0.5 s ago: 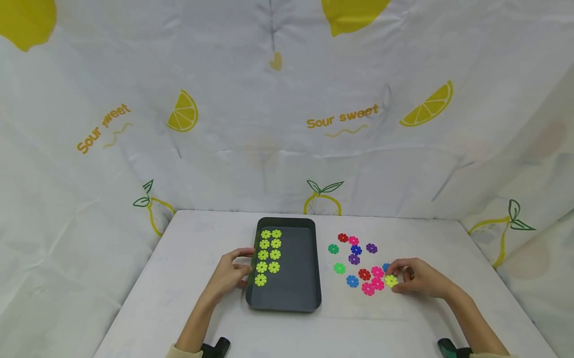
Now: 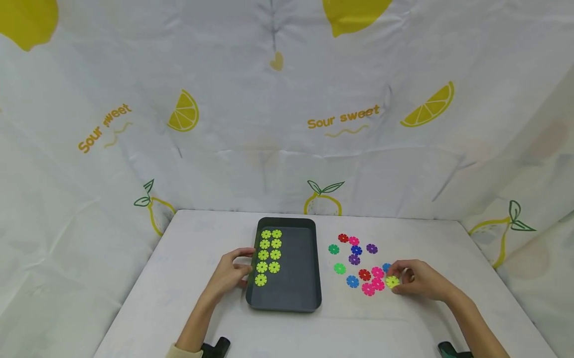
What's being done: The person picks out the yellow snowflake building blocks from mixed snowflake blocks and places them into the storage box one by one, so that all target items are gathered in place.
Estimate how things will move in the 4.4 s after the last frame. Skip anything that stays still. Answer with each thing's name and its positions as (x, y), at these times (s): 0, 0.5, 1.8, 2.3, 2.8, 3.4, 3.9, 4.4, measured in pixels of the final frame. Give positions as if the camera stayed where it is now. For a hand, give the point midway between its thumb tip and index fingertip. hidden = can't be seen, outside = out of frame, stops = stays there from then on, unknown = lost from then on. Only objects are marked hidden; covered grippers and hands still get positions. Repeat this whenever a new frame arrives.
yellow snowflake block: (392, 282) (392, 283) (327, 253) (303, 256) (284, 257) (269, 261) (268, 268) (269, 273)
right hand: (398, 286) (398, 287) (334, 256) (309, 259) (290, 261) (275, 264) (274, 271) (275, 276)

